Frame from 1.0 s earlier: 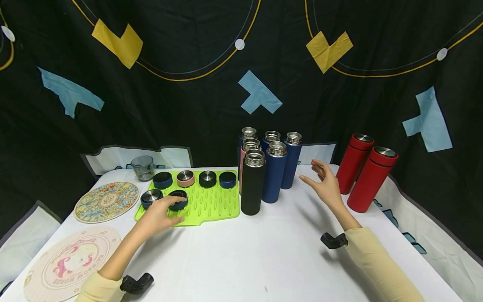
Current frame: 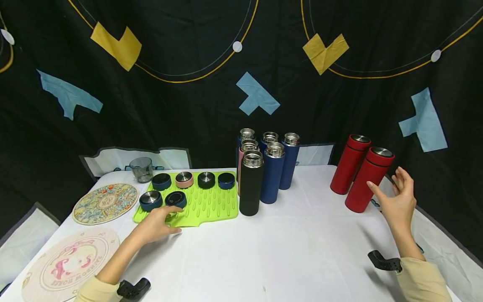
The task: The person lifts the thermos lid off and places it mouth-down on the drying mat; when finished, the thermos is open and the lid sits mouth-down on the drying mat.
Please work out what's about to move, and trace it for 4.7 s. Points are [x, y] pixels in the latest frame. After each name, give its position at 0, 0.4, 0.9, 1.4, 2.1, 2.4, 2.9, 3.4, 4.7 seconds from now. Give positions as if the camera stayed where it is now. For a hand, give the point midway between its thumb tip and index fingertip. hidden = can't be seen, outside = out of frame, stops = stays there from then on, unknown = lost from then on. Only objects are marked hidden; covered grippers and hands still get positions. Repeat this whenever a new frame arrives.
red thermos body: [368, 183] [368, 183] [367, 183] [368, 183] [349, 192] [326, 202] [286, 220] [262, 200] [260, 185]
red thermos lid with steel top: [380, 156] [380, 156] [381, 156] [381, 157] [358, 159] [326, 169] [271, 193] [236, 186] [222, 181]
left hand: [178, 219] [178, 220] [178, 220] [178, 219] [194, 211] [207, 210] [226, 209] [234, 188] [220, 179]
right hand: [377, 175] [370, 179] [362, 179] [362, 179] [344, 186] [319, 197] [277, 216] [255, 204] [251, 185]

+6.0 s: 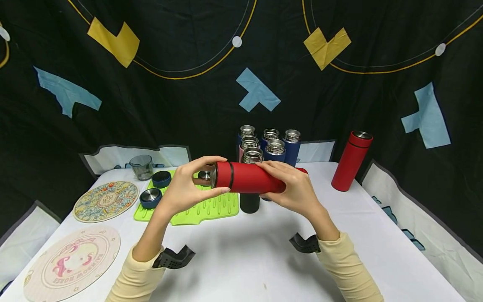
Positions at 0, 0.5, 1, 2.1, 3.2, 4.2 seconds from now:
red thermos body: [264, 180] [263, 182] [265, 179] [267, 179] [267, 179] [267, 168]
left hand: [220, 174] [221, 180] [220, 174] [221, 175] [220, 173] [211, 168]
right hand: [254, 180] [256, 184] [255, 180] [257, 180] [257, 180] [267, 171]

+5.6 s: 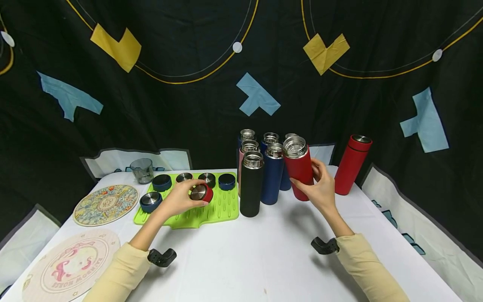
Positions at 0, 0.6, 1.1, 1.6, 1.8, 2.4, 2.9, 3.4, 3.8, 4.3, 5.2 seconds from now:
red thermos lid with steel top: [361, 143] [361, 143] [361, 143] [361, 143] [361, 143] [361, 143] [361, 143] [361, 143] [360, 142] [361, 142] [351, 144]
left hand: [202, 192] [204, 196] [202, 197] [201, 198] [201, 198] [195, 202] [183, 217] [182, 224] [182, 225] [183, 225] [188, 222]
right hand: [294, 168] [295, 170] [293, 172] [289, 173] [289, 173] [298, 179] [321, 180] [351, 167] [354, 156] [350, 152] [342, 155]

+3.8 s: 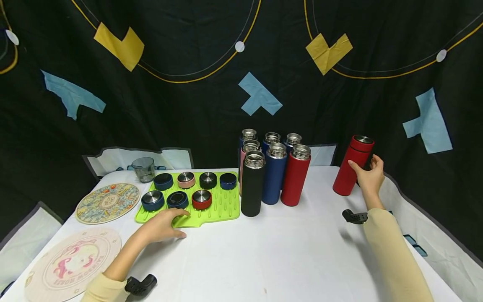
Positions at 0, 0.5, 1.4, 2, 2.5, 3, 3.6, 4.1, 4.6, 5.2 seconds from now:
red thermos body: [351, 169] [351, 169] [346, 171] [333, 184] [316, 189] [285, 186] [266, 183] [274, 189] stops
red thermos lid with steel top: [362, 143] [363, 143] [353, 145] [333, 159] [304, 179] [267, 180] [242, 186] [237, 189] [236, 189] [232, 189]
left hand: [183, 224] [184, 224] [189, 221] [210, 218] [224, 211] [245, 188] [242, 188] [237, 191] [235, 191] [231, 191]
right hand: [356, 157] [352, 153] [344, 155] [328, 170] [303, 183] [271, 179] [251, 182] [250, 189] stops

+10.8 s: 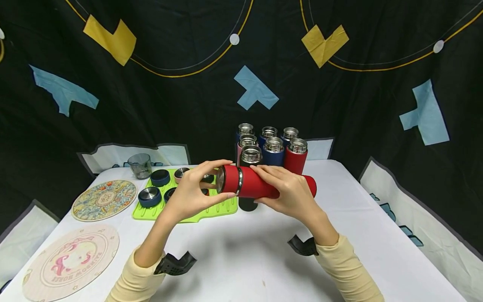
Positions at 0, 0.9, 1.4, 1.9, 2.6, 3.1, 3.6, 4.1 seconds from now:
red thermos body: [274, 185] [289, 175] [319, 178] [335, 169] [320, 162] [313, 164] stops
red thermos lid with steel top: [228, 180] [217, 181] [220, 187] [223, 191] stops
left hand: [226, 178] [215, 180] [220, 187] [222, 191] [224, 193] [225, 193] [223, 192] [215, 190]
right hand: [249, 184] [282, 176] [312, 167] [332, 155] [320, 149] [311, 152] [309, 155] [318, 156]

